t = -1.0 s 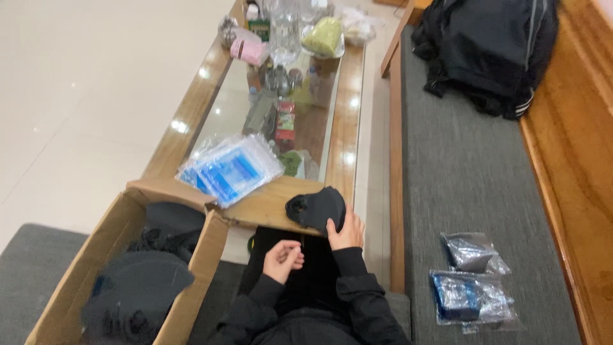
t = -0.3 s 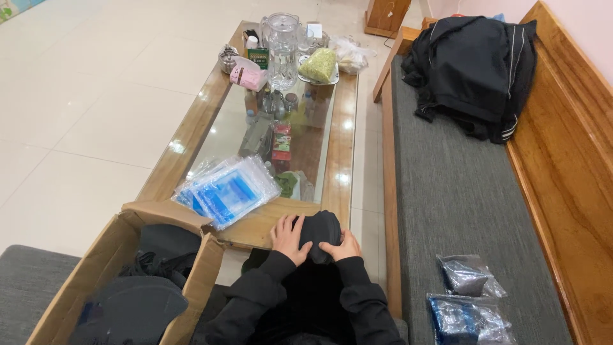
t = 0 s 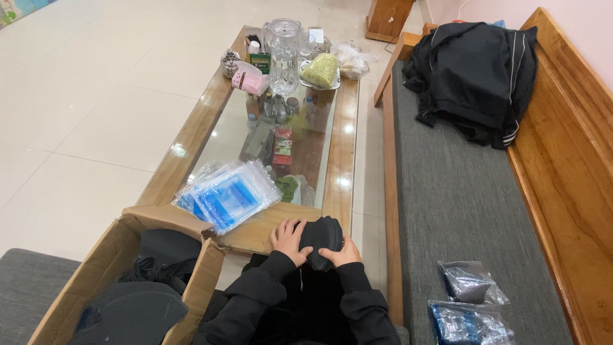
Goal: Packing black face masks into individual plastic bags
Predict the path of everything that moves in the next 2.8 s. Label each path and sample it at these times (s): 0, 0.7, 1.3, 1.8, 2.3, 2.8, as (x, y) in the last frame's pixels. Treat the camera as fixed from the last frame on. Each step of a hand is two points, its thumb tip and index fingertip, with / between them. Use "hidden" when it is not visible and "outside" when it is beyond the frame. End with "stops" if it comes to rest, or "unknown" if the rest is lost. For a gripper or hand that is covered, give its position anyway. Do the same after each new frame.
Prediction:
left hand: (312, 249)/(305, 220) (303, 238)/(306, 224) (308, 242)/(319, 217) (308, 245)/(318, 219) (307, 245)/(318, 219) (317, 242)/(296, 211)
right hand: (320, 252)/(339, 238) (308, 246)/(324, 218) (318, 244)/(325, 229) (321, 247)/(326, 232) (323, 248)/(326, 232) (321, 242)/(326, 233)

